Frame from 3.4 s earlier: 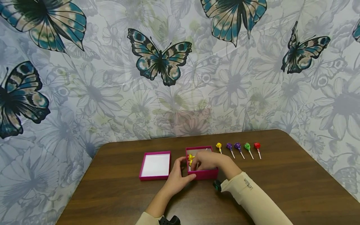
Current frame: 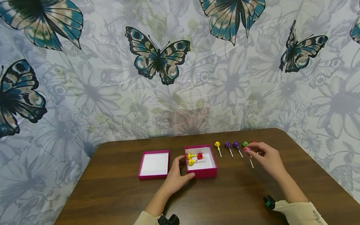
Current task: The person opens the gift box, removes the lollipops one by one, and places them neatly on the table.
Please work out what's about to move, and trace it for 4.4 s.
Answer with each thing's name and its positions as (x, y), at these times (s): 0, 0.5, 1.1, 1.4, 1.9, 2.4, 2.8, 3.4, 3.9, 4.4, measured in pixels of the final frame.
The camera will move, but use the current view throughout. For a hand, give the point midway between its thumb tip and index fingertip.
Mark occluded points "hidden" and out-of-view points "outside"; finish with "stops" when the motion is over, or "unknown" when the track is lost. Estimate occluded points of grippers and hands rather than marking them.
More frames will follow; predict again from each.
pink lollipop: (247, 151) (256, 156) (258, 161) stops
right hand: (248, 150) (257, 153) (259, 158) (259, 160) (259, 159) (261, 157) (264, 155) (257, 148) (241, 144) (224, 145)

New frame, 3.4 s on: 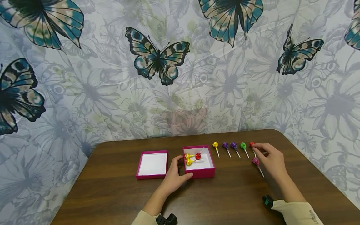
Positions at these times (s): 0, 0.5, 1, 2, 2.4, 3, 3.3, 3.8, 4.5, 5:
red lollipop: (198, 156) (198, 156) (198, 156) (198, 156) (198, 156) (198, 154) (204, 151) (213, 148) (231, 150) (240, 159)
right hand: (255, 149) (238, 144) (222, 145) (202, 149) (202, 151) (204, 149) (211, 148) (224, 146) (242, 151) (249, 159)

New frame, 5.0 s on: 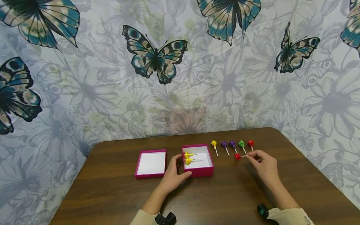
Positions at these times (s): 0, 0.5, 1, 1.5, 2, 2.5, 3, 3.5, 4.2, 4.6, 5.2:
right hand: (248, 157) (247, 164) (245, 171) (245, 172) (247, 173) (248, 174) (248, 174) (248, 165) (224, 148) (205, 148) (192, 153)

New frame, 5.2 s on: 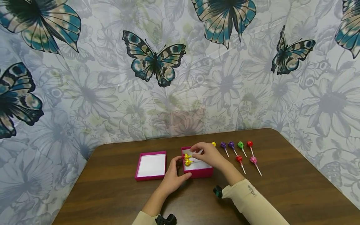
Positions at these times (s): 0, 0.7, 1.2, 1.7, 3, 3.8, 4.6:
yellow lollipop: (188, 163) (188, 163) (188, 163) (188, 163) (186, 163) (187, 158) (195, 148)
right hand: (191, 154) (188, 159) (188, 162) (187, 164) (187, 164) (187, 159) (195, 149)

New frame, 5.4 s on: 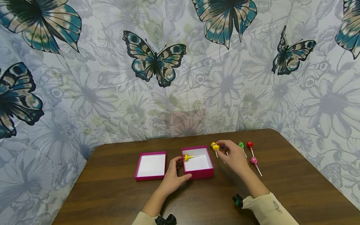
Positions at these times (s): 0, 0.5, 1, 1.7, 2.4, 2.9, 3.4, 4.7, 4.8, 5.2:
yellow lollipop: (217, 148) (226, 151) (230, 155) (230, 160) (231, 160) (231, 160) (230, 160) hidden hidden (232, 160)
right hand: (217, 148) (226, 151) (230, 155) (230, 160) (230, 160) (231, 160) (230, 157) (206, 147) (204, 148) (197, 150)

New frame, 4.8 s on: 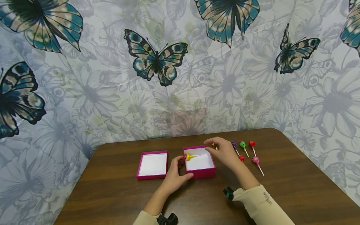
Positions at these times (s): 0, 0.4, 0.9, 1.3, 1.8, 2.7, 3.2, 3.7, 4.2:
right hand: (206, 147) (199, 150) (193, 152) (190, 154) (190, 156) (187, 161) (185, 163) (185, 163) (186, 158)

